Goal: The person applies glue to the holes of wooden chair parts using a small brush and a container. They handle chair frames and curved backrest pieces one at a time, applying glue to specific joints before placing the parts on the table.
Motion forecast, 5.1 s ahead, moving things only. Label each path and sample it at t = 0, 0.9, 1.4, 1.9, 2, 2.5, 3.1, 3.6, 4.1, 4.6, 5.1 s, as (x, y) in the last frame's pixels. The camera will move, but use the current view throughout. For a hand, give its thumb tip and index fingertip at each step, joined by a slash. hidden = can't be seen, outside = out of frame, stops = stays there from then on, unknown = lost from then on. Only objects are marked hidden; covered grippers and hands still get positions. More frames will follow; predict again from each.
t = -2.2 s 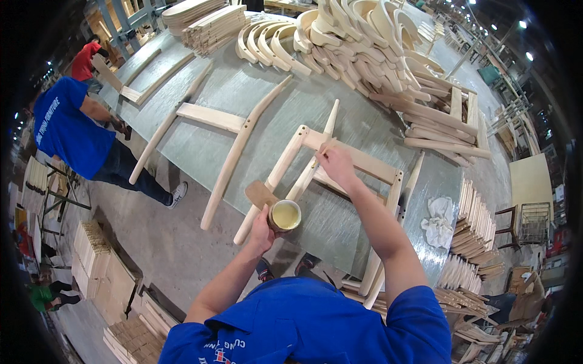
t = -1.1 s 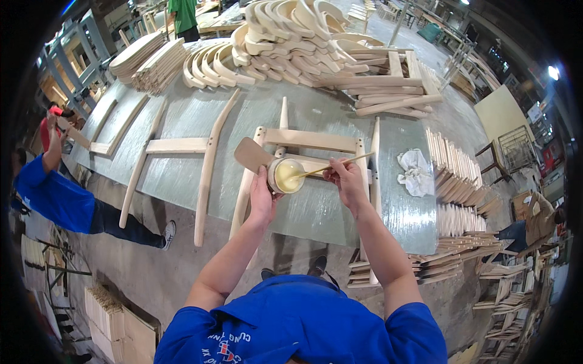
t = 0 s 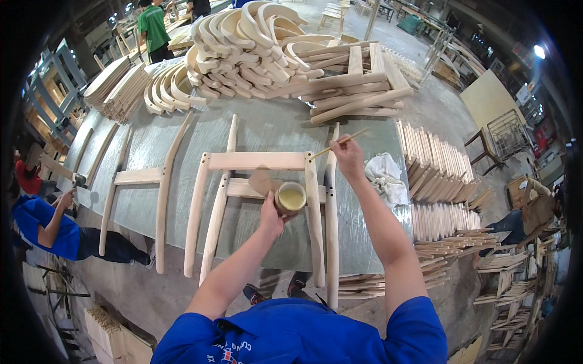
glue container with brown flap: (290, 197) (272, 251) (267, 252) (267, 254) (267, 254) (267, 256) (263, 208) (284, 192) (310, 186) (310, 196) (286, 236)
thin wooden glue brush: (339, 143) (323, 140) (323, 136) (318, 137) (320, 136) (316, 138) (314, 176) (332, 187) (347, 193) (370, 179) (346, 179)
left hand: (271, 192)/(283, 191) (251, 243)/(266, 242) (248, 244)/(263, 243) (247, 246)/(262, 244) (247, 246)/(262, 244) (248, 247)/(262, 246) (240, 203)/(251, 201) (259, 183)/(273, 180) (286, 178)/(302, 178) (291, 188)/(305, 190) (269, 226)/(285, 229)
right hand: (331, 143)/(334, 145) (315, 144)/(321, 144) (315, 138)/(321, 138) (311, 140)/(316, 140) (313, 139)/(317, 139) (308, 145)/(315, 144) (302, 177)/(308, 179) (338, 183)/(339, 184) (350, 187)/(350, 195) (370, 174)/(371, 181) (340, 179)/(347, 181)

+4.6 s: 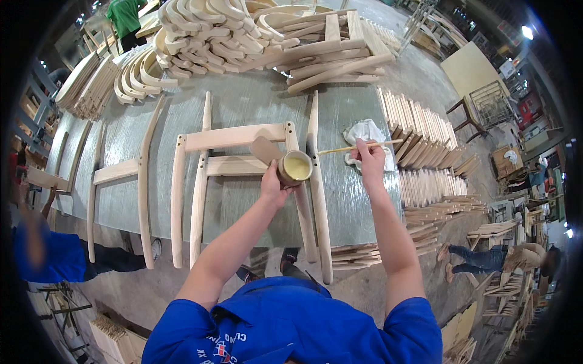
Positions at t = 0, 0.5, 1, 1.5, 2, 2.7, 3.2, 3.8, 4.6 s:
glue container with brown flap: (295, 167) (273, 211) (269, 220) (268, 224) (269, 225) (266, 231) (268, 229) (267, 233) (379, 178)
thin wooden glue brush: (358, 147) (332, 147) (329, 147) (330, 143) (330, 143) (329, 146) (349, 161) (354, 165) (401, 203)
left hand: (275, 161)/(289, 161) (255, 202)/(272, 204) (250, 212)/(267, 213) (249, 216)/(266, 217) (249, 217)/(267, 218) (247, 221)/(265, 222) (249, 220)/(265, 222) (248, 222)/(264, 224) (369, 162)/(371, 169)
right hand: (358, 141)/(359, 148) (326, 147)/(334, 149) (324, 148)/(331, 149) (326, 143)/(331, 144) (322, 145)/(328, 147) (319, 153)/(327, 152) (349, 157)/(350, 161) (347, 165)/(350, 164) (403, 220)/(400, 213)

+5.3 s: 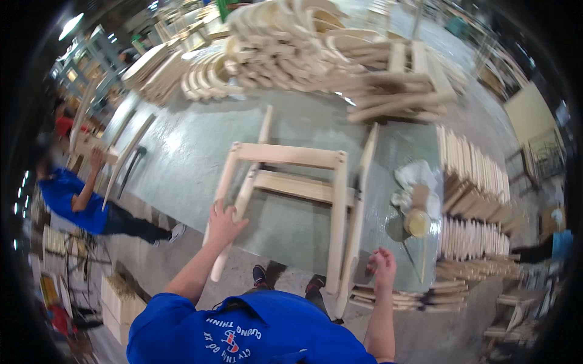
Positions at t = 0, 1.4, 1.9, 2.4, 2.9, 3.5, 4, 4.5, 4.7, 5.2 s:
U-shaped wooden chair front frame: (287, 156) (173, 132) stops
H-shaped wooden chair back frame: (301, 187) (174, 154) stops
H-shaped wooden chair back frame: hidden hidden hidden hidden hidden (309, 304) (249, 259) (280, 204) (286, 200) (284, 198)
left hand: (249, 221)/(239, 210) (241, 243)/(246, 238) (319, 301)/(320, 299) (322, 313)/(321, 310) (296, 308)/(294, 304) (245, 302)/(235, 292) (212, 292)/(211, 287) (226, 247)/(224, 241) (232, 235)/(222, 219) (237, 229)/(227, 212)
right hand: (379, 254)/(380, 248) (289, 303)/(290, 300) (384, 304)/(399, 303) (382, 293)/(383, 291) (310, 271)/(314, 261) (180, 232)/(186, 200) (284, 269)/(300, 260) (397, 190)/(394, 193) (395, 123)/(394, 125) (398, 66)/(397, 73)

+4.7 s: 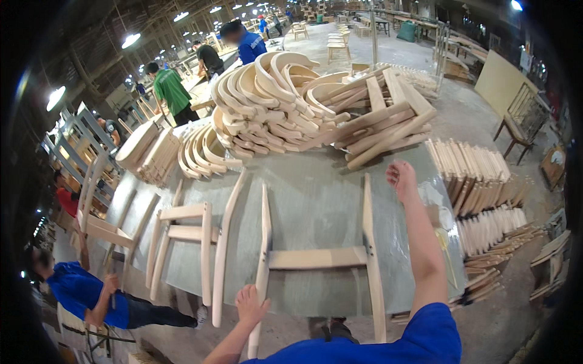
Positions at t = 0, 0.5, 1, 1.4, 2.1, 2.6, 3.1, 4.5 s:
glue container with brown flap: (439, 235) (439, 235) (439, 235) (439, 235) (439, 235) (439, 235) (439, 235) (279, 310)
thin wooden glue brush: (449, 262) (449, 262) (449, 262) (449, 262) (449, 262) (449, 262) (449, 262) (312, 296)
U-shaped wooden chair front frame: (394, 88) (394, 86) (370, 54) outside (289, 201) (291, 226) stops
left hand: (268, 301)/(254, 288) (271, 294)/(258, 281) (270, 292)/(255, 279) (316, 210)/(283, 185) (237, 298)/(235, 296) (272, 288)/(267, 275) (415, 209)/(412, 202) (264, 291)/(277, 286)
right hand: (396, 159)/(395, 161) (381, 101)/(381, 108) (371, 58)/(378, 53) (326, 13)/outside (363, 285)/(367, 286) (404, 283)/(399, 282) (451, 260)/(445, 258) (306, 294)/(310, 297)

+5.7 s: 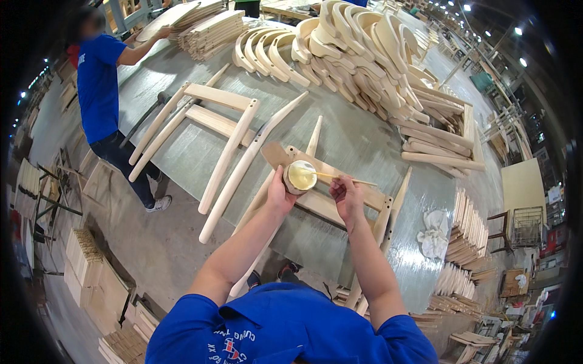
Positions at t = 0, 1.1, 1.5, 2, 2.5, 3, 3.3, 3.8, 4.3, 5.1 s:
glue container with brown flap: (300, 177) (267, 202) (267, 202) (267, 203) (268, 202) (261, 195) (258, 200) (282, 187) (273, 227) (275, 226)
thin wooden glue brush: (343, 178) (306, 132) (305, 132) (303, 131) (297, 144) (312, 181) (314, 194) (322, 189) (318, 178) (313, 178)
left hand: (279, 167)/(296, 165) (249, 193)/(261, 193) (249, 194)/(262, 192) (248, 193)/(261, 192) (250, 192)/(262, 191) (235, 182)/(247, 176) (238, 186)/(251, 182) (262, 176)/(276, 174) (255, 214)/(270, 213) (257, 214)/(270, 213)
right hand: (344, 173)/(342, 178) (298, 133)/(305, 135) (296, 137)/(301, 138) (293, 139)/(298, 139) (290, 148)/(296, 148) (300, 180)/(303, 183) (319, 190)/(319, 189) (330, 185)/(329, 193) (312, 178)/(316, 181) (307, 177)/(313, 180)

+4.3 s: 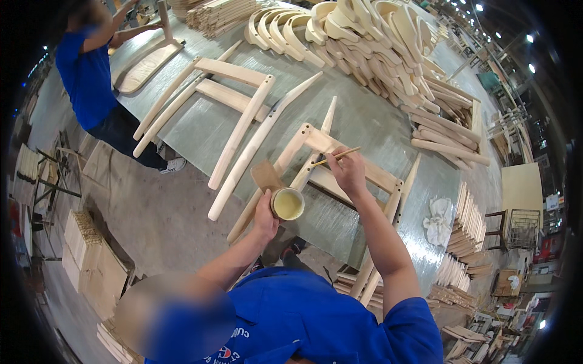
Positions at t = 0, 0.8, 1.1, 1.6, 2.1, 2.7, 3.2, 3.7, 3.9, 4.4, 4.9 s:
glue container with brown flap: (287, 204) (289, 203) (289, 203) (289, 204) (289, 204) (288, 204) (288, 199) (313, 194) (332, 195) (380, 198) (370, 263)
thin wooden glue brush: (336, 157) (331, 156) (331, 155) (333, 151) (329, 149) (328, 151) (333, 167) (364, 208) (386, 216) (427, 200) (422, 178)
left hand: (267, 191)/(283, 190) (270, 191)/(283, 191) (269, 191)/(281, 191) (269, 192)/(278, 191) (268, 192)/(280, 192) (268, 191)/(281, 191) (270, 186)/(285, 187) (292, 176)/(306, 175) (313, 179)/(329, 180) (367, 185)/(378, 187) (364, 245)/(371, 250)
right hand: (330, 156)/(333, 160) (325, 155)/(330, 158) (325, 155)/(329, 158) (325, 151)/(330, 154) (320, 152)/(324, 154) (316, 159)/(320, 161) (326, 170)/(328, 169) (372, 202)/(369, 206) (390, 215)/(390, 214) (433, 198)/(431, 200) (417, 179)/(420, 181)

